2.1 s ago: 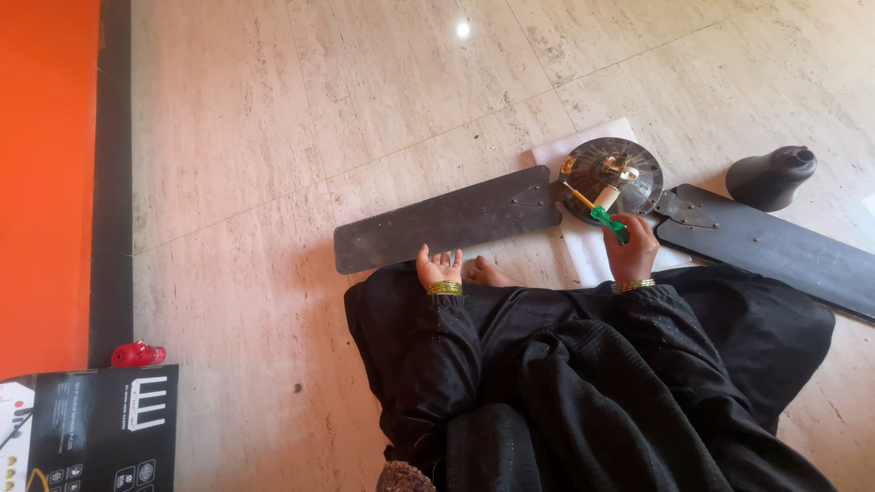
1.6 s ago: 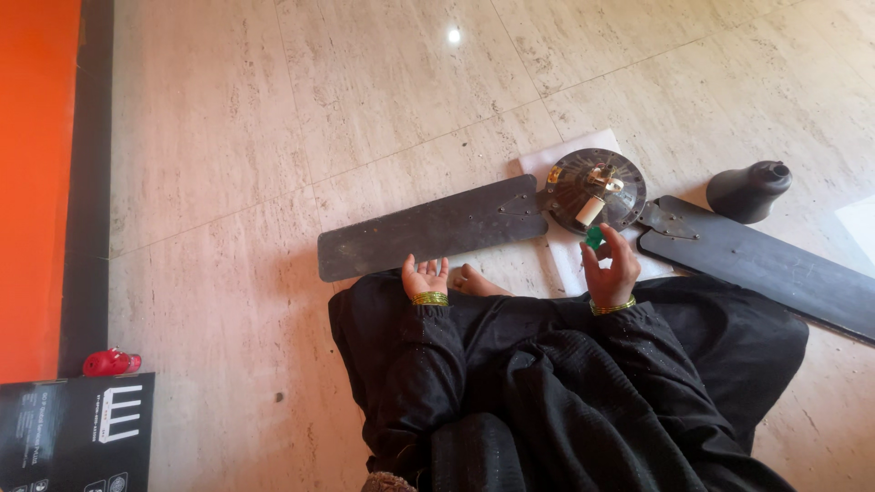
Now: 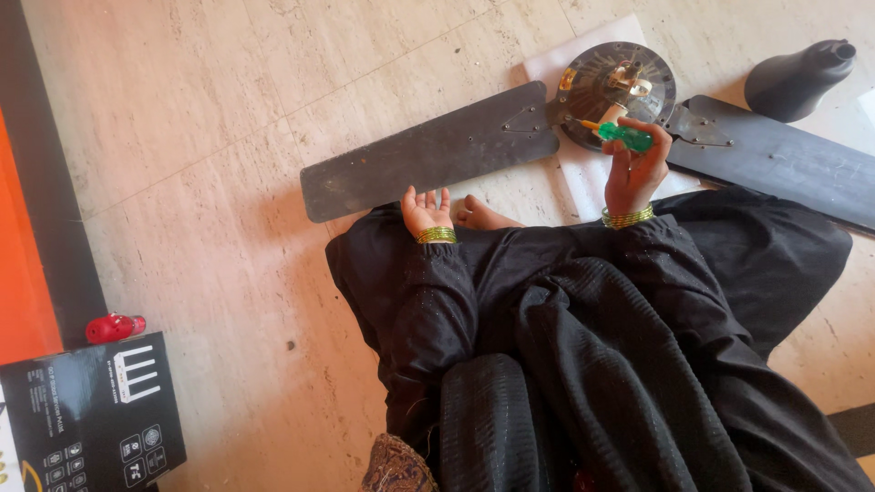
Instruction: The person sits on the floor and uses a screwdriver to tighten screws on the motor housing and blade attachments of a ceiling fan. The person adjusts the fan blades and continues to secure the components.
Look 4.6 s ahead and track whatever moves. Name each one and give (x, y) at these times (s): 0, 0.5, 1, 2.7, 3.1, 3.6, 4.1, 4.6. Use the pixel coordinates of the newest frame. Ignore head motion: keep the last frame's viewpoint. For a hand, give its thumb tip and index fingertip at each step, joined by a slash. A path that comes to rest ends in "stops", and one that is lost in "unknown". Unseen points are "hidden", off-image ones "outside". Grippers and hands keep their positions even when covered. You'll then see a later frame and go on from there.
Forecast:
green-handled screwdriver: (612, 133) (607, 126) (615, 126) hidden (593, 104) (578, 103) stops

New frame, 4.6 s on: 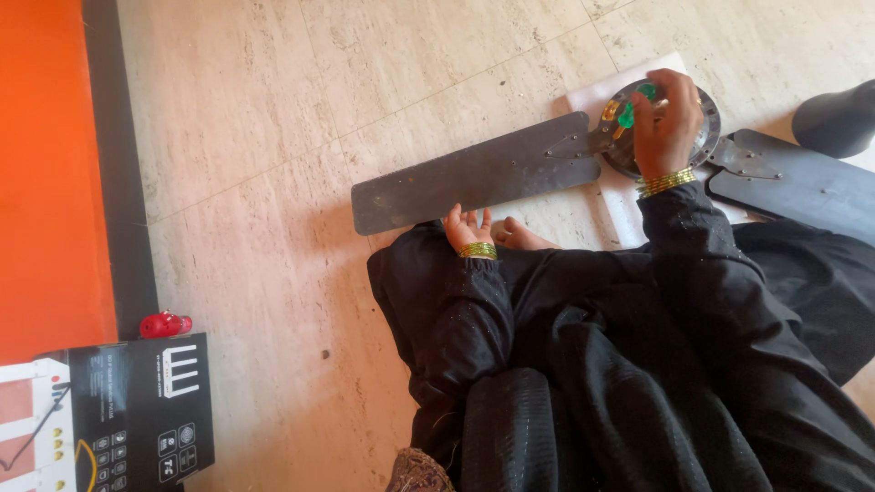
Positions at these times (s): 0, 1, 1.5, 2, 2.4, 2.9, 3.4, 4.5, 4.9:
green-handled screwdriver: (628, 116) (640, 124) (630, 126) (634, 123) (640, 121) (646, 119) (652, 119) (632, 137) (597, 211)
right hand: (640, 96)/(648, 86) (652, 105)/(660, 99) (636, 109)/(644, 98) (646, 108)/(653, 97) (659, 107)/(658, 100) (673, 104)/(675, 94) (679, 103)/(685, 93) (671, 116)/(661, 100) (651, 151)/(647, 144)

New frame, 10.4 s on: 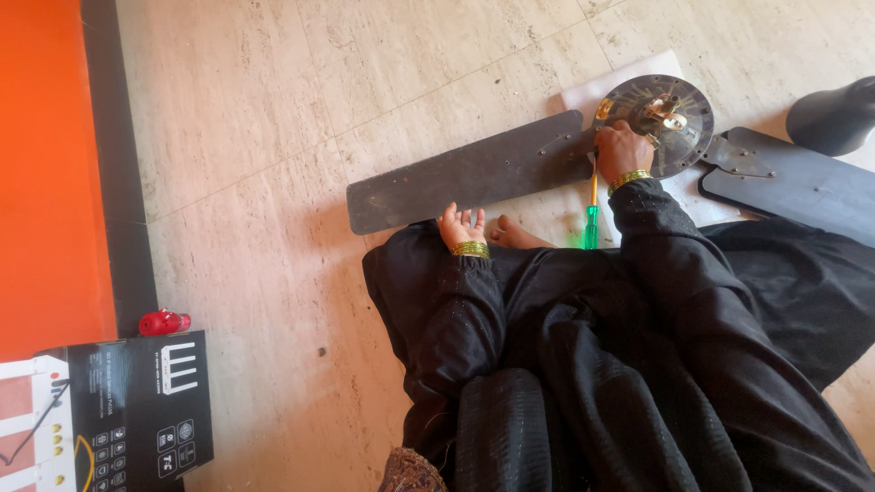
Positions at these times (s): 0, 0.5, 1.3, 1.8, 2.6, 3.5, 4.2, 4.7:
small metal screw: hidden hidden (601, 152) (576, 213) (573, 207) (523, 214) (516, 218) (516, 220)
left hand: (452, 204)/(448, 206) (452, 206)/(446, 208) (452, 207)/(445, 210) (453, 208)/(448, 211) (477, 215)/(476, 210) (513, 205)/(516, 200) (506, 204)/(507, 202) (504, 206)/(505, 204)
right hand: (600, 145)/(599, 145) (596, 143)/(607, 143) (601, 150)/(598, 145) (566, 211)/(565, 208) (557, 212)/(558, 205) (579, 239)/(579, 218) (575, 240)/(580, 219) (571, 232)/(576, 215)

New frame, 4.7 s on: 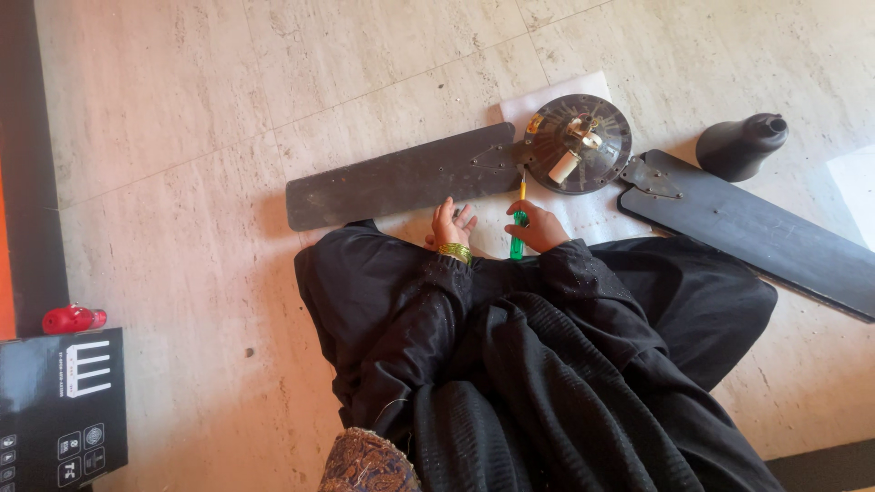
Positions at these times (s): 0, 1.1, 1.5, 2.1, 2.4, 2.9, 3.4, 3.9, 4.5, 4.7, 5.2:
green-handled screwdriver: (520, 219) (591, 178) (589, 153) (564, 162) (567, 163) (567, 165) (566, 167) (557, 162) (510, 133) hidden hidden
right hand: (507, 229)/(512, 212) (585, 173)/(568, 171) (584, 172)/(591, 151) (570, 177)/(562, 167) (587, 175)/(570, 167) (596, 176)/(573, 170) (587, 178)/(579, 171) (565, 186)/(576, 165) (522, 112)/(532, 105) (527, 113)/(534, 110) (512, 110)/(520, 113)

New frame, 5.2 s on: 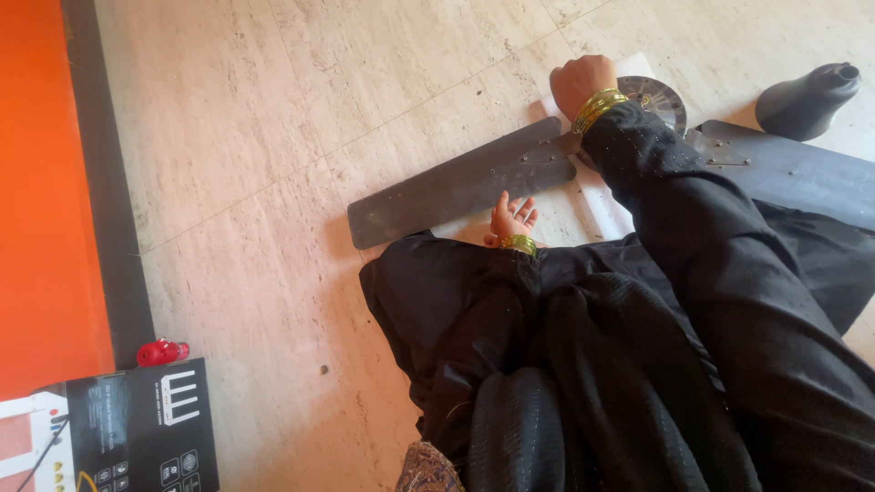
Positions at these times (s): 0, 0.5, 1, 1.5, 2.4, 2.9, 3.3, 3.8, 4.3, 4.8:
right hand: (569, 91)/(578, 93) (563, 101)/(544, 92) (572, 64)/(563, 48) (584, 69)/(594, 72) (569, 91)/(572, 90) (578, 81)/(588, 84) (565, 93)/(544, 72) (548, 74)/(553, 95) (547, 51)/(535, 75) (574, 70)/(594, 73)

